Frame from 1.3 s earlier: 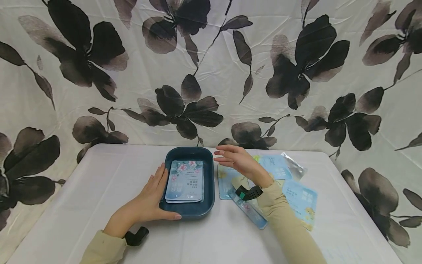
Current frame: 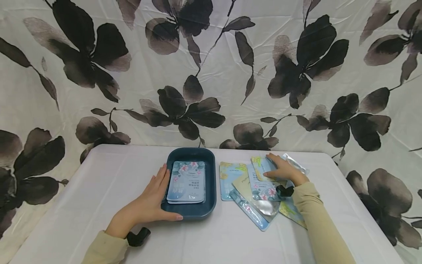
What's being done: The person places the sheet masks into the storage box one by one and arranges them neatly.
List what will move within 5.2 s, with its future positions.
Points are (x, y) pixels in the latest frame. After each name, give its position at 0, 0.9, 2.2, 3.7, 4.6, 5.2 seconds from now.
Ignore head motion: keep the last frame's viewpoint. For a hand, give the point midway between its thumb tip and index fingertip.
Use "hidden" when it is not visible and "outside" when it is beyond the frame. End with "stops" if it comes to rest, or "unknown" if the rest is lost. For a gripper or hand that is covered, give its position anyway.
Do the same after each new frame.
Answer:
light blue and yellow sheet mask packet: (269, 168) (273, 171) (281, 169) (262, 154) (222, 163) (209, 169)
right hand: (258, 163) (262, 165) (274, 152) (262, 145) (225, 154) (210, 160)

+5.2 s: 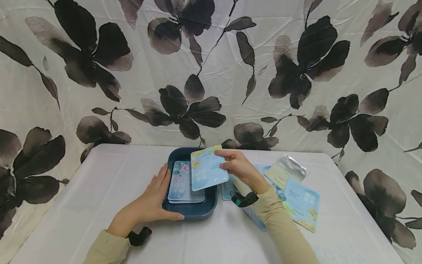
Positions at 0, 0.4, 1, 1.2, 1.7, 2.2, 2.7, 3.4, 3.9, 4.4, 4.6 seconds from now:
light blue and yellow sheet mask packet: (209, 168) (199, 173) (185, 178) stops
right hand: (210, 159) (200, 162) (189, 170) (188, 173) (190, 167) (203, 155) (241, 154) (293, 163) (296, 184) (293, 192) (295, 192)

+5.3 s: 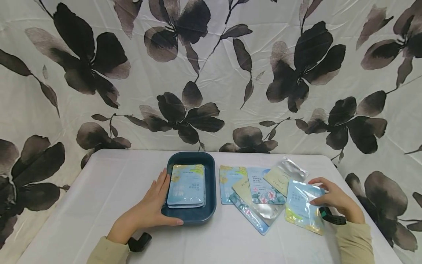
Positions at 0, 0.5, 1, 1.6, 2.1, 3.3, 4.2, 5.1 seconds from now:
light blue and yellow sheet mask packet: (305, 207) (306, 206) (310, 204) (304, 193) (287, 186) (245, 177) (220, 179) (187, 186)
right hand: (302, 193) (303, 193) (307, 190) (302, 180) (287, 174) (246, 162) (222, 164) (191, 169)

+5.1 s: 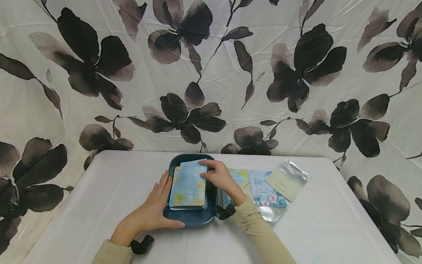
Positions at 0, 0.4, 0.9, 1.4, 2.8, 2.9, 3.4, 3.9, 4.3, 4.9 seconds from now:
pale green and silver sheet mask packet: (288, 180) (288, 180) (288, 180) (288, 180) (288, 180) (288, 180) (288, 180) (288, 180) (293, 174) (292, 167)
right hand: (194, 168) (191, 174) (189, 174) (189, 173) (242, 151) (250, 149) (285, 152) (293, 164) (282, 167) (281, 168)

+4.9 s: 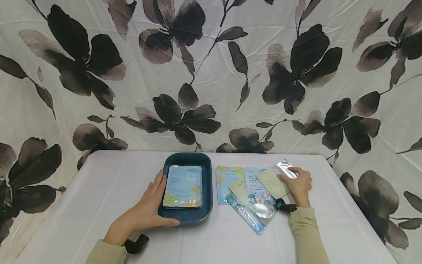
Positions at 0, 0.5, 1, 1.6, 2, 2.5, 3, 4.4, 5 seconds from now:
pale green and silver sheet mask packet: (278, 179) (274, 182) (269, 181) (254, 179) (245, 178) (233, 178) (217, 182) (181, 184) (181, 184)
right hand: (277, 172) (285, 170) (278, 166) (261, 170) (255, 171) (243, 169) (226, 169) (185, 168) (183, 169)

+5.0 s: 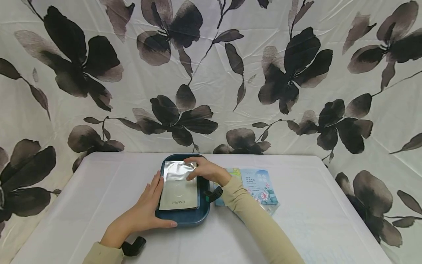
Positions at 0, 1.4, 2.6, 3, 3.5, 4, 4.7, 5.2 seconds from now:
blue sheet mask packet with pink flowers: (259, 187) (259, 187) (259, 187) (259, 188) (257, 185) (260, 184) (257, 180) (244, 176)
right hand: (180, 169) (219, 151) (256, 172) (254, 177) (254, 177) (257, 176) (254, 169) (244, 166)

